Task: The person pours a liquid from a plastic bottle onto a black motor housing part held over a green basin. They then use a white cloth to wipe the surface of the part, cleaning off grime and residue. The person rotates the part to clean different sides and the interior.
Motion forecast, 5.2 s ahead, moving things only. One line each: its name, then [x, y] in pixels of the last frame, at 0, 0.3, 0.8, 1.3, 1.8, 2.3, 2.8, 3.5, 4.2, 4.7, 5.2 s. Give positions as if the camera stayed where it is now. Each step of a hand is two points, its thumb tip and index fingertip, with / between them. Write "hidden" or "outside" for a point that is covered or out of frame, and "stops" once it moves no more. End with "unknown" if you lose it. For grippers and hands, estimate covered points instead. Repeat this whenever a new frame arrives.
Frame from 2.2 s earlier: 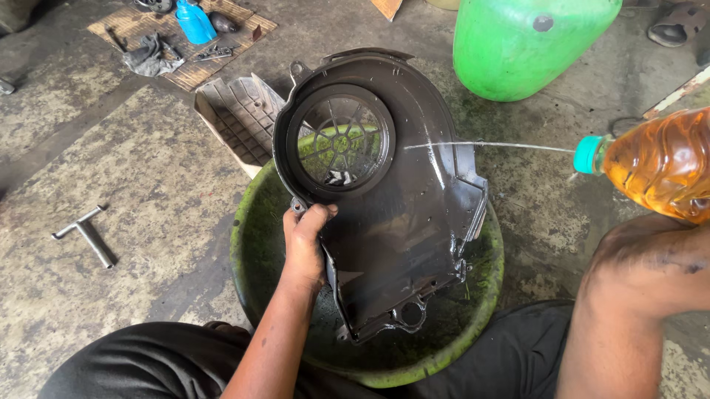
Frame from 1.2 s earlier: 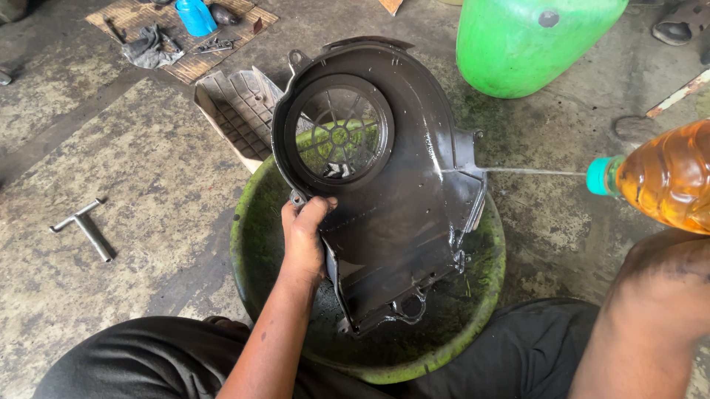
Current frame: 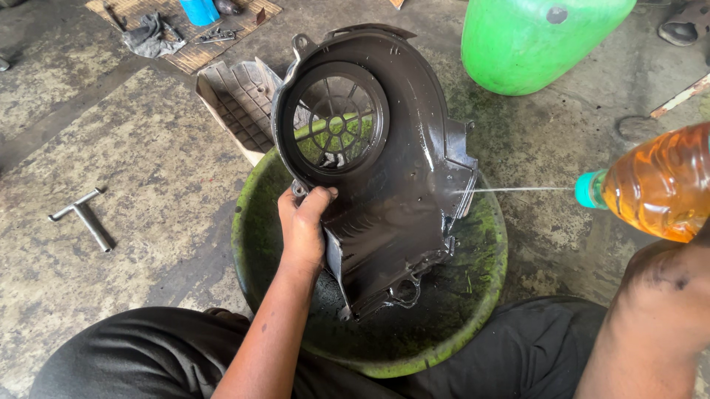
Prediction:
black plastic motor housing: [377, 180] [376, 180] [374, 177] [364, 165] [340, 151] [329, 148] [325, 146] [323, 146] [327, 146] stops
plastic bottle with teal cap and label: [666, 183] [662, 181] [660, 178] [656, 184] [647, 189] [642, 188] [647, 187] [643, 184] [641, 180] [642, 179] [648, 178]
left hand: [327, 193]/[332, 191] [326, 193]/[331, 191] [326, 193]/[331, 192] [312, 193]/[305, 187] [288, 185]/[288, 183] [280, 181]/[289, 182] [279, 181]/[291, 183] stops
right hand: [691, 248]/[704, 234] [669, 233]/[685, 218] [667, 233]/[675, 215] [671, 228]/[672, 209] [675, 219]/[668, 201] [685, 216]/[670, 197] [691, 212]/[668, 195] [685, 214]/[668, 198] [681, 216]/[660, 199] [677, 217]/[659, 202] [673, 209]/[656, 195]

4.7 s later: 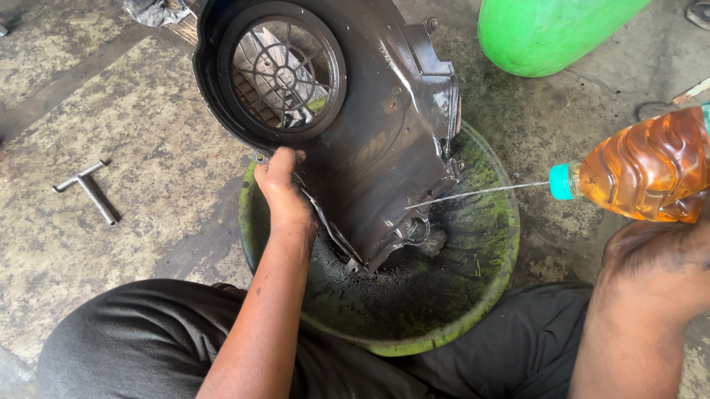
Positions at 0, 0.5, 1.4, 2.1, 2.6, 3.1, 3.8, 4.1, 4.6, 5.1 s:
black plastic motor housing: [337, 122] [338, 124] [346, 125] [386, 145] [416, 190] [411, 183] [399, 164] [385, 147] [373, 134] [364, 133]
plastic bottle with teal cap and label: [659, 164] [666, 164] [665, 157] [667, 146] [676, 160] [670, 168] [649, 170] [647, 168] [661, 173] [640, 176]
left hand: [292, 154]/[302, 156] [293, 154]/[302, 160] [300, 157]/[305, 159] [325, 164]/[327, 160] [332, 145]/[370, 143] [321, 143]/[360, 136] [309, 134]/[346, 124] [298, 130]/[330, 123] [290, 126]/[330, 127] [283, 128]/[325, 125]
right hand: [692, 205]/[675, 188] [689, 195]/[673, 181] [676, 186]/[665, 173] [669, 176]/[659, 164] [648, 171]/[641, 157] [652, 175]/[649, 162] [629, 187]/[637, 172] [631, 186]/[640, 170] [680, 182]/[671, 168] [628, 188]/[636, 180]

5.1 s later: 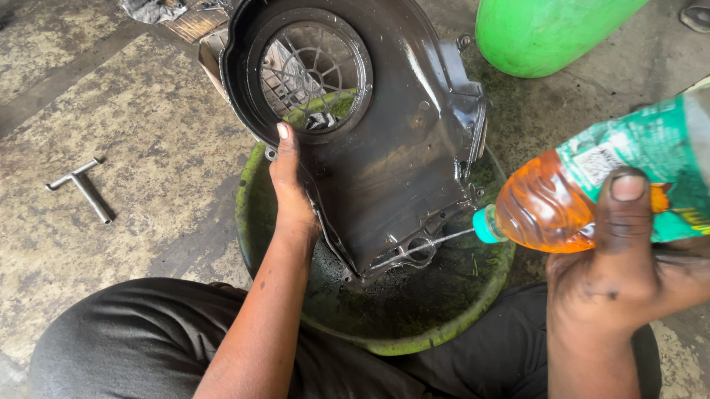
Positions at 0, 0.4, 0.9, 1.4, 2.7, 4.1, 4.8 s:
black plastic motor housing: [359, 133] [354, 131] [389, 185] [405, 208] [386, 190] [381, 187] [380, 183]
plastic bottle with teal cap and label: [632, 177] [629, 176] [652, 134] [578, 110] [615, 120] [606, 129] [597, 130]
left hand: [278, 128]/[320, 125] [275, 128]/[315, 121] [323, 136]/[349, 154] [363, 157]/[369, 180] [348, 159]/[340, 172] [354, 164]/[337, 171] [352, 166]/[333, 171]
right hand: [621, 188]/[628, 181] [609, 181]/[621, 174] [632, 138]/[680, 134] [516, 148]/[579, 103] [543, 134]/[622, 119] [547, 151]/[632, 130] [541, 157]/[626, 134]

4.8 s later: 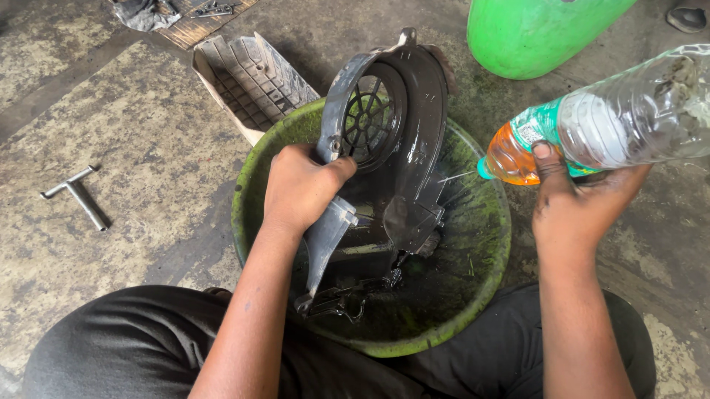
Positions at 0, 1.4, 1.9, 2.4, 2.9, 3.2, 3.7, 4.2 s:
black plastic motor housing: [377, 183] [376, 178] [376, 175] [375, 174] [370, 176] [365, 134] [386, 104] [371, 170]
plastic bottle with teal cap and label: [597, 124] [589, 124] [589, 124] [577, 127] [565, 134] [588, 150] [590, 157] [609, 147]
left hand: [348, 166]/[329, 171] [348, 161]/[327, 167] [347, 160]/[328, 167] [344, 159]/[327, 166] [339, 158]/[319, 164] [326, 153]/[311, 142] [324, 159]/[303, 105] [304, 155]/[303, 177]
right hand: [540, 152]/[627, 127] [536, 155]/[617, 126] [531, 150]/[609, 119] [522, 155]/[584, 122] [519, 157]/[580, 124] [565, 149]/[577, 136] [587, 150]/[573, 140] [593, 145]/[592, 132]

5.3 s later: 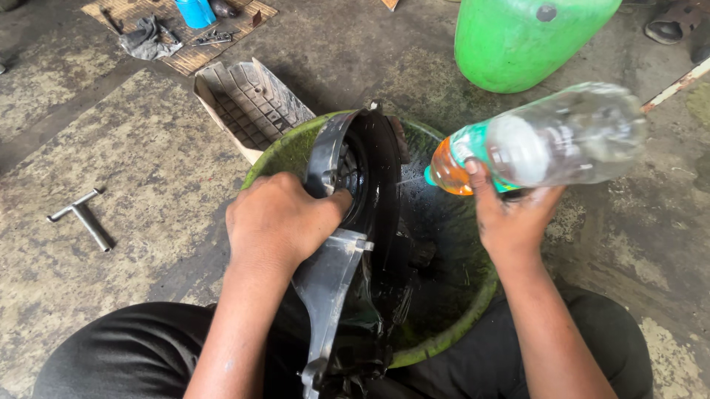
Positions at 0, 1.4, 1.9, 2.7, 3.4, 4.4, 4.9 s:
black plastic motor housing: [355, 242] [351, 239] [352, 242] [353, 239] [355, 237] [352, 237] [330, 220]
plastic bottle with teal cap and label: [530, 144] [561, 153] [601, 165] [587, 160] [571, 150] [561, 138] [589, 144]
left hand: [344, 197]/[300, 212] [344, 195]/[293, 205] [345, 197]/[299, 207] [346, 197]/[296, 204] [345, 196]/[298, 204] [342, 195]/[297, 206] [314, 183]/[275, 192]
right hand: [472, 167]/[541, 138] [508, 169]/[590, 154] [559, 169]/[633, 170] [543, 170]/[627, 168] [522, 176]/[609, 154] [508, 169]/[592, 135] [551, 152]/[608, 139]

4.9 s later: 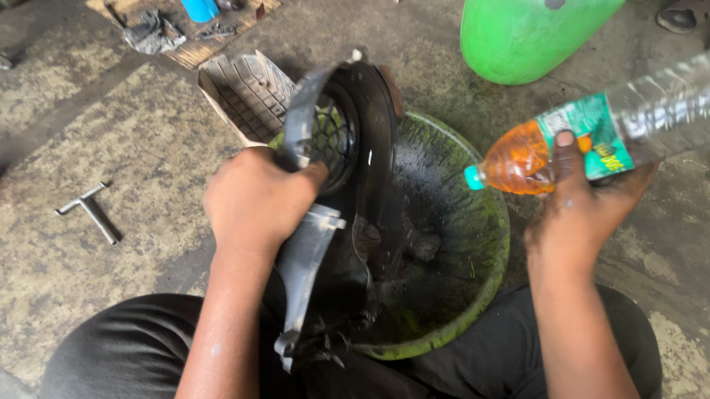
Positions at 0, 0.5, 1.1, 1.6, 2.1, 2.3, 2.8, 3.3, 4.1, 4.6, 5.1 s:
black plastic motor housing: [335, 208] [327, 115] [332, 152] [350, 263] [338, 285] [341, 279] [344, 276] [342, 277] [343, 281] [349, 287] [349, 289]
plastic bottle with teal cap and label: [599, 133] [617, 151] [616, 153] [591, 78] [538, 109] [543, 110] [539, 125] [552, 145] [563, 133] [576, 128] [582, 123]
left hand: [318, 171]/[280, 180] [275, 141]/[260, 122] [276, 150]/[269, 135] [317, 206]/[320, 222] [337, 207]/[334, 232] [335, 205]/[331, 233] [328, 204]/[318, 237] [328, 204]/[318, 235] [333, 212]/[321, 241] [339, 217]/[336, 243] [341, 220]/[337, 244]
right hand: [560, 141]/[619, 127] [606, 141]/[596, 135] [601, 144]/[594, 135] [527, 108]/[579, 80] [476, 146]/[548, 103] [476, 147]/[547, 108] [472, 151]/[529, 119] [477, 161]/[516, 134] [499, 146]/[554, 121] [518, 138]/[571, 116] [529, 135]/[553, 122]

